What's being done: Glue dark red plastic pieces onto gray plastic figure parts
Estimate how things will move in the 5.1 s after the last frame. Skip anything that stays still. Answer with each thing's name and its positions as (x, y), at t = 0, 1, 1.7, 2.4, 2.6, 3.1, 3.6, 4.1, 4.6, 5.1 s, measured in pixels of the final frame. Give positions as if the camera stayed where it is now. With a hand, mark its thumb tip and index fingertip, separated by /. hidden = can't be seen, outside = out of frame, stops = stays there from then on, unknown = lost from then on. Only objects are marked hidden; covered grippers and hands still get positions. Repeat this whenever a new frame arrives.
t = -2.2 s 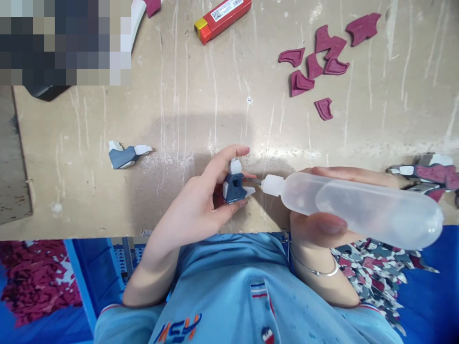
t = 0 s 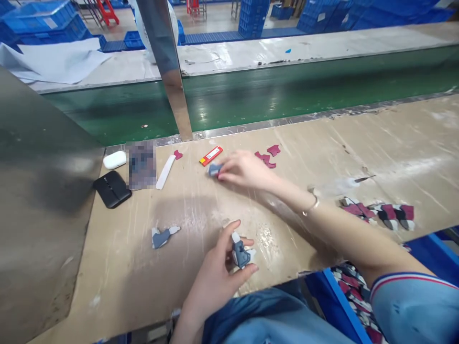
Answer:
gray and white figure part: (240, 252) (246, 250) (239, 244) (237, 243) (236, 244) (237, 245) (239, 242) (244, 242) stops
dark red plastic piece: hidden (251, 252) (242, 247) (236, 247) (235, 249) (235, 249) (238, 247) (242, 247) stops
left hand: (255, 265)/(241, 222) (260, 262)/(246, 217) (260, 259)/(237, 213) (253, 248)/(244, 224) (252, 252)/(242, 226) (255, 254)/(244, 233) (254, 254)/(241, 230) (252, 246)/(245, 235) (254, 245)/(239, 241) (253, 244)/(235, 244)

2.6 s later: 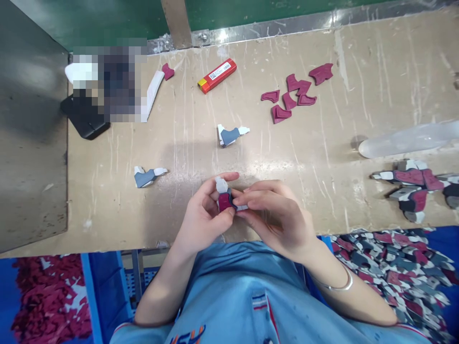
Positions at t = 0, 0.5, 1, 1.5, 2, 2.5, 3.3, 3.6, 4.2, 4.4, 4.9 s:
gray and white figure part: (227, 197) (228, 198) (231, 195) (236, 196) (235, 193) (235, 192) (238, 195) (238, 194) (237, 193) (244, 195) (247, 198)
dark red plastic piece: (224, 202) (226, 201) (229, 200) (234, 200) (235, 202) (236, 201) (244, 206) (244, 205) (245, 204) (250, 206) (242, 206)
left hand: (244, 208)/(239, 178) (248, 210)/(240, 186) (247, 210)/(236, 182) (245, 201)/(240, 188) (248, 201)/(230, 194) (247, 199)/(224, 197) (253, 202)/(229, 199) (251, 201)/(231, 195) (243, 194)/(229, 192) (250, 196)/(240, 194) (252, 208)/(246, 185)
right hand: (242, 208)/(236, 207) (242, 207)/(237, 207) (244, 205)/(249, 208) (248, 211)/(266, 205) (239, 201)/(263, 176) (246, 199)/(262, 181) (255, 202)/(250, 178) (247, 207)/(257, 178) (243, 206)/(256, 175) (258, 207)/(257, 177) (246, 204)/(244, 183)

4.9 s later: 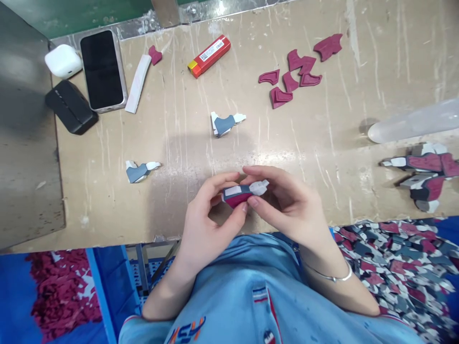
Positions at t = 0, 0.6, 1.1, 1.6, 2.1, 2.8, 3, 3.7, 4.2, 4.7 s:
gray and white figure part: (242, 191) (244, 189) (254, 201) (241, 227) (243, 236) stops
dark red plastic piece: (237, 200) (243, 197) (250, 205) (241, 219) (241, 229) (240, 229) (239, 228) (237, 230) (236, 231) (231, 229)
left hand: (248, 201)/(241, 177) (243, 193)/(213, 191) (247, 213)/(256, 214) (270, 242)/(235, 224) (276, 250)/(231, 242) (282, 258)/(232, 241) (280, 261)/(229, 238) (283, 267)/(229, 242) stops
right hand: (242, 197)/(238, 176) (243, 195)/(271, 181) (247, 201)/(257, 186) (253, 225)/(245, 220) (249, 236)/(243, 230) (249, 238)/(245, 231) (249, 242)/(244, 232) (245, 242)/(244, 236) stops

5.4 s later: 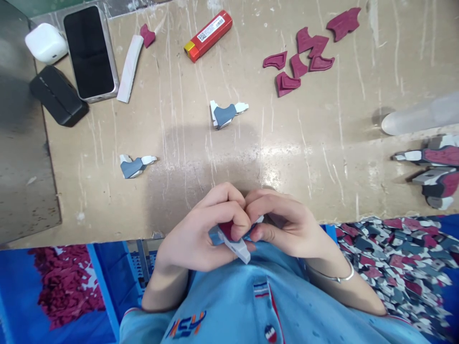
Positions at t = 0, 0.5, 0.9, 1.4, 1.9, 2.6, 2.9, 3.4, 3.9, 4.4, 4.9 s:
gray and white figure part: (238, 239) (237, 236) (239, 230) (241, 228) (233, 220) (244, 232) (246, 229) (249, 234) (308, 226) (408, 206) (449, 150)
dark red plastic piece: (227, 229) (226, 226) (235, 222) (236, 219) (229, 212) (240, 222) (238, 219) (245, 223) hidden hidden hidden
bunch of red and gray figure parts: (436, 166) (436, 166) (436, 166) (436, 166) (436, 166) (436, 166) (436, 166) (436, 166) (436, 166) (436, 166) outside
left hand: (265, 245)/(227, 245) (246, 232)/(228, 240) (261, 237)/(226, 233) (260, 234)/(224, 238) (250, 218)/(210, 226) (256, 235)/(211, 238) (271, 259)/(202, 231) (267, 257)/(214, 223) (336, 267)/(284, 238) (227, 182)/(226, 175) (221, 106)/(220, 96)
right hand: (246, 237)/(245, 236) (238, 231)/(241, 229) (240, 227)/(241, 225) (242, 226)/(241, 224) (240, 222)/(230, 213) (249, 233)/(243, 229) (251, 247)/(242, 224) (246, 263)/(242, 229) unknown

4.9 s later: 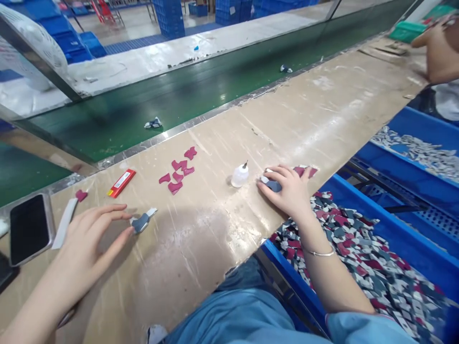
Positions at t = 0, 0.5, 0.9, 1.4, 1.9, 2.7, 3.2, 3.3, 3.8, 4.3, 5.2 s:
translucent glue bottle: (240, 175) (240, 175) (240, 175) (241, 177) (209, 236) (206, 242) (206, 244) (208, 249) (215, 248) (222, 239) (233, 202)
gray and white figure part: (153, 123) (153, 123) (130, 129) (87, 268) (146, 279) (157, 274) (157, 274) (159, 273) (160, 272) (160, 272) (142, 277)
left hand: (132, 228)/(132, 220) (148, 145)/(140, 139) (143, 127)/(138, 124) (134, 255)/(116, 233) (176, 274)/(147, 246) (175, 276)/(151, 247) (175, 274)/(152, 246) (174, 274)/(154, 247) (174, 274)/(152, 247) (176, 272)/(153, 247) (165, 276)/(158, 237)
right hand: (256, 181)/(258, 181) (317, 209)/(326, 208) (281, 221)/(273, 222) (237, 178)/(228, 184) (186, 257)/(196, 234) (177, 269)/(190, 241) (180, 270)/(188, 242) (179, 274)/(186, 247) (187, 275)/(199, 251) (203, 263)/(206, 236) (225, 195)/(218, 209)

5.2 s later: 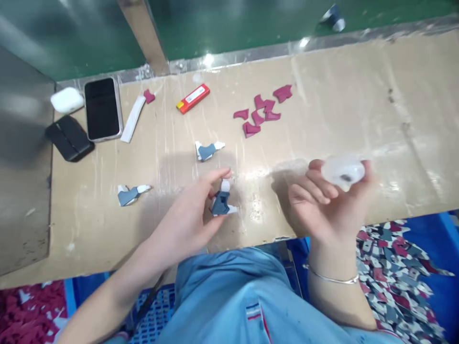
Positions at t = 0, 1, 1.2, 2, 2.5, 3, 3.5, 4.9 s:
translucent glue bottle: (342, 172) (353, 158) stops
gray and white figure part: (222, 202) (194, 200) (211, 207) (219, 219) (219, 223) (223, 223) (228, 219) (230, 224)
dark red plastic piece: (252, 129) (251, 137) (256, 145) (219, 223) (223, 227) (220, 230) (224, 223) (225, 237)
dark red plastic piece: hidden (249, 141) (253, 149) stops
left hand: (221, 210)/(234, 171) (198, 204)/(184, 170) (217, 214)/(205, 179) (224, 232)/(218, 195) (225, 235)/(222, 199) (227, 233)/(218, 191) (230, 233)/(235, 201) (222, 232)/(229, 228)
right hand: (351, 158)/(313, 171) (255, 132)/(243, 137) (260, 141)/(251, 145) (228, 237)/(219, 236) (229, 238)/(224, 245) (224, 238)/(225, 229) (228, 230)/(225, 234) (226, 225)/(224, 224)

